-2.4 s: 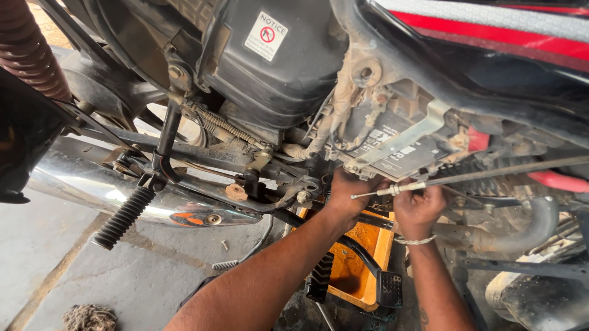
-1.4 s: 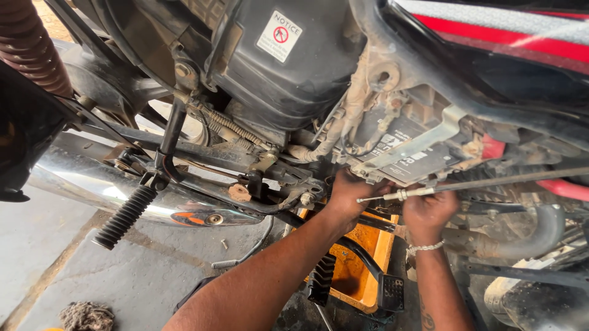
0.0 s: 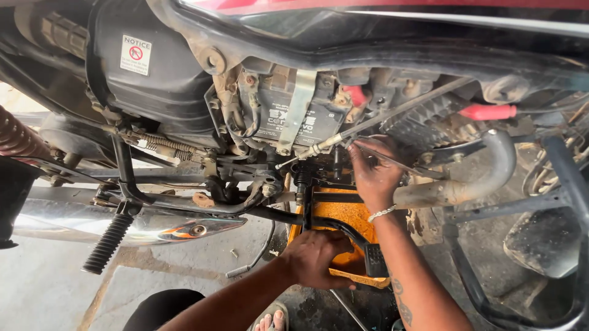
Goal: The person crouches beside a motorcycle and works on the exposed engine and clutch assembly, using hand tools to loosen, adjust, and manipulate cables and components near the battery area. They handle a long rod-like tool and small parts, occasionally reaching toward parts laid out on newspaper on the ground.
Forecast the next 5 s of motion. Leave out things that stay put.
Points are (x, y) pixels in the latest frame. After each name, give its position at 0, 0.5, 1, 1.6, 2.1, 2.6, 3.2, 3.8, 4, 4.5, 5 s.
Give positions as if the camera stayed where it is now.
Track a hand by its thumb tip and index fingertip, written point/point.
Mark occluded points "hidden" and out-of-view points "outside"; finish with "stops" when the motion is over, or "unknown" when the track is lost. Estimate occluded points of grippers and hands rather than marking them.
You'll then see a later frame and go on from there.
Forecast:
thin flat metal scraper blade: (391, 161) (393, 161) (396, 161) (395, 161) (397, 152) (434, 221) (384, 325) (414, 213) (400, 172) (396, 160) (392, 163)
left hand: (349, 291)/(341, 246) (347, 293)/(343, 243) (347, 293)/(343, 245) (352, 286)/(347, 245) (315, 301)/(319, 288) outside outside/(322, 319) (340, 239)/(340, 242) (324, 175)/(326, 173) (314, 167)/(320, 159) (317, 166)/(321, 154)
right hand: (351, 147)/(356, 142) (353, 148)/(359, 143) (355, 150)/(360, 143) (355, 150)/(361, 145) (362, 148)/(369, 140) (385, 226)/(388, 222) outside (393, 219)/(393, 211) (366, 177)/(372, 170) (358, 153)/(364, 146) (352, 150)/(357, 145)

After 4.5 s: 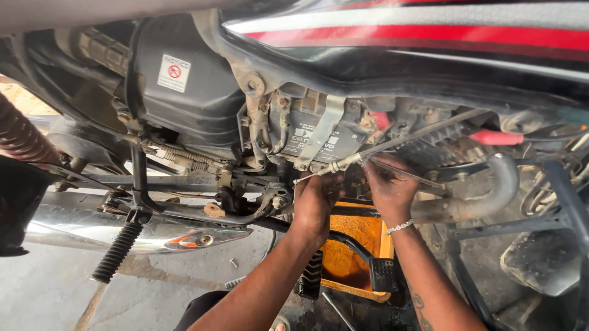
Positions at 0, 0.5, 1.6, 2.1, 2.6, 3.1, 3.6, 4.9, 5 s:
left hand: (322, 178)/(328, 170) (325, 177)/(328, 165) (317, 166)/(323, 155) (313, 162)/(322, 154) (315, 159)/(324, 153) (314, 159)/(323, 153) (316, 160)/(324, 153) (344, 183)/(341, 177) (342, 185)/(339, 180)
right hand: (366, 165)/(373, 158) (361, 162)/(367, 157) (361, 160)/(366, 154) (357, 161)/(361, 155) (365, 162)/(371, 156) (365, 161)/(371, 155) (363, 160)/(370, 156) (364, 181)/(367, 175) (370, 179)/(372, 173)

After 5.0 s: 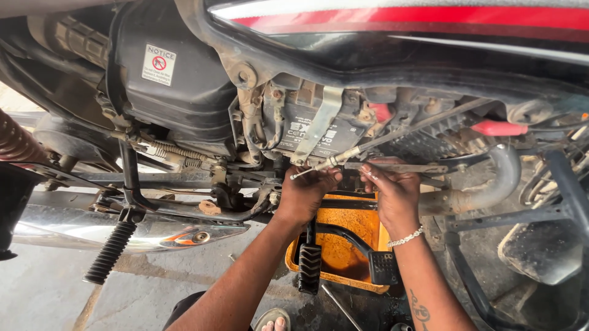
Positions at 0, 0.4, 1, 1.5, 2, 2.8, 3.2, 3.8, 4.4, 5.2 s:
thin flat metal scraper blade: (398, 167) (382, 202) (392, 186) (388, 177) (388, 175) (392, 172) (385, 172) (372, 173) (368, 165) (411, 236)
left hand: (338, 177)/(335, 172) (336, 206)/(336, 200) (312, 188)/(306, 191) (314, 196)/(308, 193) (312, 197)/(307, 194) (309, 197)/(304, 195) (308, 197)/(304, 195) (307, 197)/(302, 194) (306, 193)/(300, 193) (355, 305)/(355, 288)
right hand: (367, 169)/(368, 164) (360, 206)/(359, 197) (362, 166)/(370, 161) (363, 160)/(370, 157) (363, 160)/(368, 156) (364, 158)/(372, 155) (352, 160)/(360, 155) (342, 164)/(349, 160) (336, 159)/(337, 158) (390, 234)/(390, 232)

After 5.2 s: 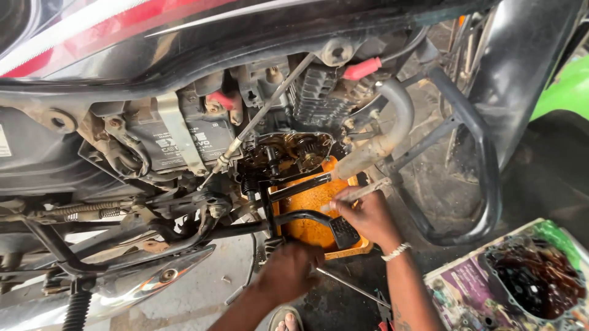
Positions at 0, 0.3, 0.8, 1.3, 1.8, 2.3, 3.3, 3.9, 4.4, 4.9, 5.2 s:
thin flat metal scraper blade: (357, 195) (349, 211) (322, 194) (297, 132) (315, 147) (354, 133) (303, 168) (315, 166) (317, 216) (341, 213) (320, 166)
left hand: (324, 281)/(321, 265) (318, 239)/(314, 235) (299, 228)/(296, 228) (300, 252)/(291, 240) (305, 256)/(297, 241) (302, 257)/(296, 242) (298, 269)/(296, 243) (295, 271)/(296, 243) (285, 220)/(280, 209) (287, 209)/(281, 206) (306, 235)/(298, 218)
right hand: (337, 200)/(337, 199) (330, 227)/(328, 225) (303, 208)/(307, 208) (286, 134)/(288, 133) (303, 167)/(304, 146) (331, 139)/(328, 133) (308, 160)/(312, 129) (318, 167)/(333, 134) (313, 201)/(303, 206) (330, 203)/(315, 211) (336, 171)/(329, 138)

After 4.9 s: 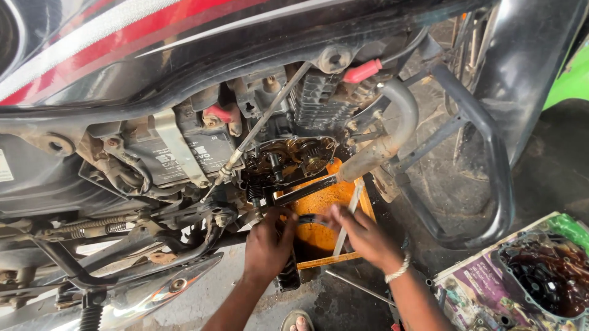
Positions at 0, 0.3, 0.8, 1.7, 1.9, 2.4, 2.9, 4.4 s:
thin flat metal scraper blade: (348, 219) (325, 171) (327, 163) (327, 173) (322, 187) (297, 249) (356, 208) (339, 168)
left hand: (293, 216)/(287, 214) (313, 243)/(304, 225) (308, 247)/(300, 228) (314, 252)/(307, 231) (314, 249)/(307, 228) (273, 205)/(289, 214) (334, 247)/(330, 247) (352, 181)/(341, 162)
right hand: (336, 209)/(322, 217) (341, 176)/(333, 142) (342, 174)/(344, 172) (345, 174)/(333, 148) (341, 194)/(338, 201) (289, 266)/(280, 268) (346, 205)/(330, 205) (338, 165)/(347, 166)

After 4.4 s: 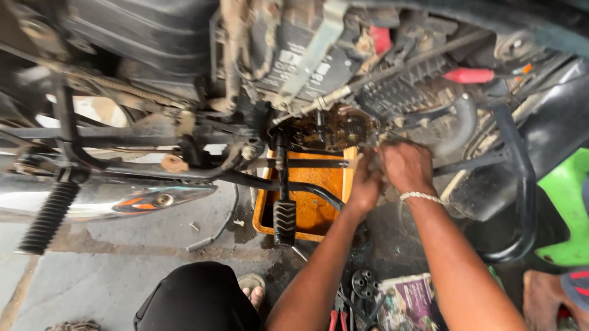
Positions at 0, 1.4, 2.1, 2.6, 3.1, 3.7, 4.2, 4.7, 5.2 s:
thin flat metal scraper blade: (378, 153) hidden hidden hidden (386, 130) (386, 155) (386, 176) (384, 173) (384, 165)
left hand: (378, 170)/(371, 149) (380, 173)/(363, 143) (382, 174)/(360, 141) (381, 173)/(360, 138) (386, 174)/(362, 139) (380, 169)/(364, 143) (358, 140)/(365, 148) stops
right hand: (379, 149)/(385, 153) (377, 144)/(386, 152) (376, 142)/(381, 144) (384, 144)/(384, 145) (382, 143)/(383, 144) (378, 139)/(386, 145) (399, 181)/(397, 180) (391, 177)/(394, 181) (391, 172)/(393, 171)

